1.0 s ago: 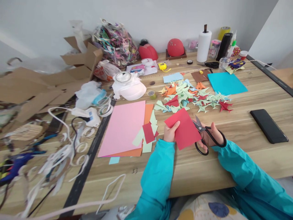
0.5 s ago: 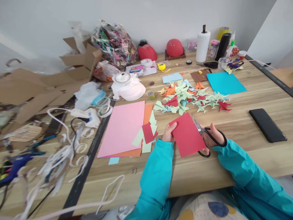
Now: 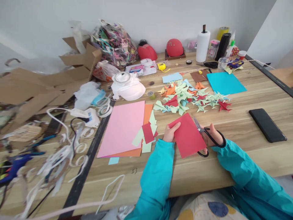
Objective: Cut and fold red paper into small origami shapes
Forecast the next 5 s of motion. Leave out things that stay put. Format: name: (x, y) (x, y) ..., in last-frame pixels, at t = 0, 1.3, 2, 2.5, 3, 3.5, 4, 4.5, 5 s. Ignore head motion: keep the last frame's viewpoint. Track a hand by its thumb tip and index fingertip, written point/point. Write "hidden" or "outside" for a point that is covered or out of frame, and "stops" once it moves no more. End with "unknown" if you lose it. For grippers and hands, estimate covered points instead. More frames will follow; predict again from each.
black-handled scissors: (205, 132) (205, 129) (205, 131) (206, 131) (205, 131) (206, 131) (206, 130) (206, 129) (210, 125)
red origami paper: (187, 135) (189, 136) (189, 138) (191, 141) (193, 144) (194, 143) (195, 142) (194, 143) (192, 140)
left hand: (182, 122)/(181, 122) (184, 123)/(183, 124) (183, 124)/(184, 124) (186, 128)/(186, 125) (183, 125)/(183, 130) (186, 126)/(186, 128) (185, 125)/(186, 127) (185, 125)/(185, 128) (182, 124)/(183, 127)
right hand: (210, 122)/(188, 125) (213, 121)/(191, 119) (212, 122)/(191, 123) (211, 121)/(190, 124) (208, 121)/(190, 126) (210, 123)/(190, 125) (213, 122)/(191, 122) (213, 122)/(190, 122) (221, 116)/(194, 119)

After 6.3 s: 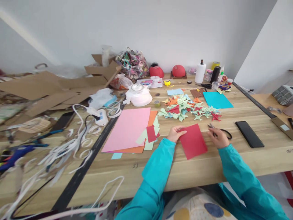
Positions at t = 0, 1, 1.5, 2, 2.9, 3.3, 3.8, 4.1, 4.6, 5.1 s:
red origami paper: (193, 141) (210, 163) (180, 143) (189, 140) (188, 136) (187, 135) (186, 133) (188, 136) stops
left hand: (188, 131)/(186, 127) (146, 136)/(140, 128) (168, 144)/(172, 142) (179, 143)/(183, 140) (177, 140)/(178, 142) (177, 137)/(177, 139) (176, 136)/(175, 131) (192, 149)/(189, 139) (192, 151)/(188, 139) (192, 152)/(188, 139)
right hand: (207, 134)/(207, 130) (197, 147)/(194, 153) (191, 135)/(192, 136) (201, 143)/(193, 139) (196, 136)/(197, 136) (196, 132)/(198, 133) (196, 133)/(197, 129) stops

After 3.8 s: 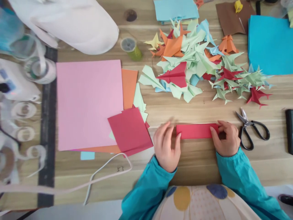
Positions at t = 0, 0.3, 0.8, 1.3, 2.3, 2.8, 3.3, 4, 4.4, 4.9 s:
left hand: (179, 137)/(177, 129) (202, 154)/(200, 137) (201, 154)/(198, 136) (201, 154)/(197, 135) (200, 153)/(196, 136) (199, 153)/(196, 136) (199, 153)/(197, 136) (199, 153)/(197, 136) (200, 152)/(197, 136) (202, 155)/(199, 136)
right hand: (212, 128)/(217, 122) (212, 128)/(217, 121) (212, 129)/(218, 121) (212, 129)/(217, 121) (214, 130)/(221, 120) (214, 130)/(225, 117) (214, 130)/(223, 119) (209, 132)/(210, 125) (203, 134)/(212, 125) (204, 135)/(212, 124)

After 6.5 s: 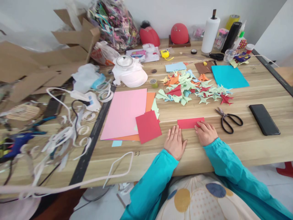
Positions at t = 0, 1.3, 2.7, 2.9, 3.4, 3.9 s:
red origami paper: (191, 123) (188, 119) (188, 117) (184, 114) (188, 120) (188, 121)
left hand: (186, 140)/(181, 128) (187, 123)/(186, 125) (182, 121)/(184, 120) (177, 119)/(179, 118) (189, 124)/(189, 121) (187, 124)/(186, 122)
right hand: (197, 131)/(195, 127) (189, 122)/(187, 122) (197, 118)/(194, 119) (203, 113)/(201, 115) (192, 121)/(189, 121) (192, 120)/(190, 121)

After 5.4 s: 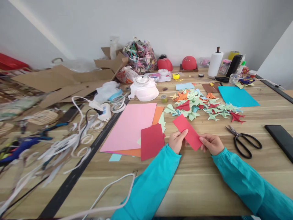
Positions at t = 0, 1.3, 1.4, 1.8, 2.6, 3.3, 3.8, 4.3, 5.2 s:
red origami paper: (188, 132) (200, 143) (200, 144) (202, 143) (199, 141) (205, 140) (202, 142) stops
left hand: (188, 130)/(189, 140) (203, 146)/(202, 137) (204, 146)/(202, 137) (202, 145)/(202, 137) (194, 136)/(195, 134) (200, 132)/(198, 134) (196, 132)/(196, 126) stops
right hand: (200, 138)/(196, 139) (201, 141)/(202, 131) (201, 141)/(202, 131) (203, 139)/(201, 131) (205, 135)/(204, 130) (207, 133)/(204, 128) (207, 134)/(203, 127) (207, 132)/(201, 128) (207, 135)/(199, 133)

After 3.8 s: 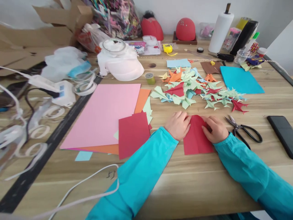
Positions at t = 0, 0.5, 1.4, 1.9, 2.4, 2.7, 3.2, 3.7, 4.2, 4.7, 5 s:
right hand: (204, 126)/(200, 117) (203, 124)/(197, 119) (203, 127)/(194, 124) stops

